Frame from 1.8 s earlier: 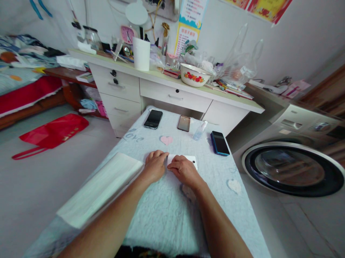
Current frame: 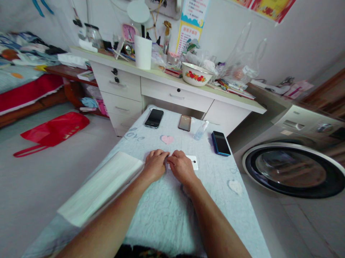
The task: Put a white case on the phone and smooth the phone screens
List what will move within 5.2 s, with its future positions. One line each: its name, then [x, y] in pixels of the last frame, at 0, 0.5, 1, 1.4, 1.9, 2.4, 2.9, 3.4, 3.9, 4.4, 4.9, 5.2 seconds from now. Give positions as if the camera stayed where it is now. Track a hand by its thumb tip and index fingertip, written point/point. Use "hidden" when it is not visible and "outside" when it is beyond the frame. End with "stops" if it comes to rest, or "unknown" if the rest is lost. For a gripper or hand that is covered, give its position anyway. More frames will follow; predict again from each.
left hand: [162, 163]/[169, 154] [162, 163]/[169, 154] [163, 163]/[169, 154] [169, 167]/[169, 155] [171, 170]/[169, 155] [170, 169]/[171, 154] stops
right hand: [169, 161]/[166, 162] [171, 167]/[168, 169] [172, 160]/[169, 160] [175, 160]/[172, 161] [176, 166]/[172, 167] [181, 157]/[180, 158] [174, 164]/[171, 165] [182, 167]/[179, 169] [174, 167]/[172, 170] [186, 168]/[185, 170] [195, 167]/[194, 170] [186, 167]/[185, 170]

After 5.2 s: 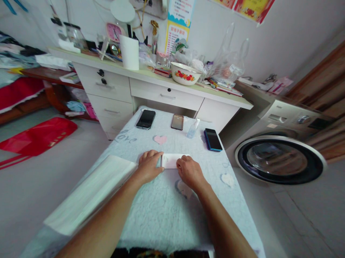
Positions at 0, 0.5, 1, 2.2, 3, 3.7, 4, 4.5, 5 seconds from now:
right hand: [180, 165]/[179, 168] [169, 167]/[168, 169] [187, 166]/[185, 167] [188, 160]/[185, 162] [190, 164]/[188, 164] [190, 158]/[187, 159] [190, 163]/[187, 163] [188, 159]/[186, 160] [192, 158]/[189, 158]

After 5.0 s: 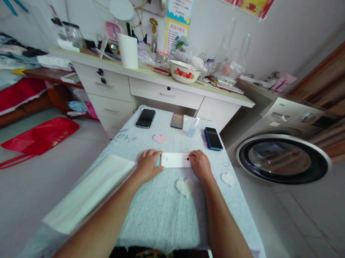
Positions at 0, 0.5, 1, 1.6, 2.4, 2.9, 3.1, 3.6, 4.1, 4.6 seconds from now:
right hand: [192, 157]/[189, 157] [193, 165]/[190, 166] [182, 166]/[180, 168] [191, 166]/[188, 169] [190, 161]/[188, 162] [191, 158]/[189, 158] [192, 160]/[189, 161] [192, 160]/[189, 160] [189, 157]/[185, 158] [189, 160]/[186, 161]

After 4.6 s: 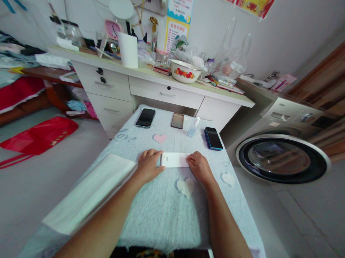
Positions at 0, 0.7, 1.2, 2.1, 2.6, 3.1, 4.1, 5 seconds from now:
right hand: [189, 160]/[186, 161] [189, 158]/[187, 158] [192, 164]/[188, 165] [187, 167]/[183, 169] [195, 167]/[190, 168] [193, 163]/[189, 164] [190, 159]/[187, 160] [190, 157]/[188, 158]

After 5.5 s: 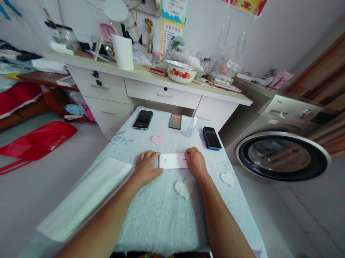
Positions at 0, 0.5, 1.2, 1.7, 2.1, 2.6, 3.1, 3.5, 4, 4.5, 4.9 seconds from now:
right hand: [187, 154]/[185, 155] [190, 160]/[187, 161] [189, 153]/[186, 154] [181, 154]/[178, 157] [189, 154]/[186, 156] [180, 153]/[178, 156] [175, 154]/[172, 156] [178, 153]/[176, 156] [175, 153]/[173, 155] [167, 154]/[164, 155] [163, 154]/[161, 156]

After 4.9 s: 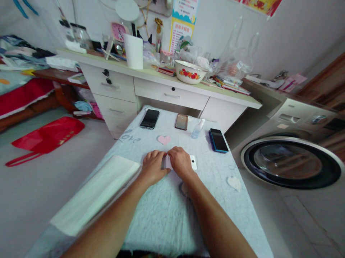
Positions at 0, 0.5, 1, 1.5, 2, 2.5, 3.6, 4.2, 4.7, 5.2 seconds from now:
right hand: [171, 154]/[168, 156] [174, 155]/[171, 156] [168, 155]/[166, 158] [168, 156]/[165, 158] [168, 157]/[164, 159] [169, 155]/[166, 157] [170, 164]/[165, 166] [172, 157]/[168, 158] [169, 164]/[165, 166] [173, 169]/[168, 171]

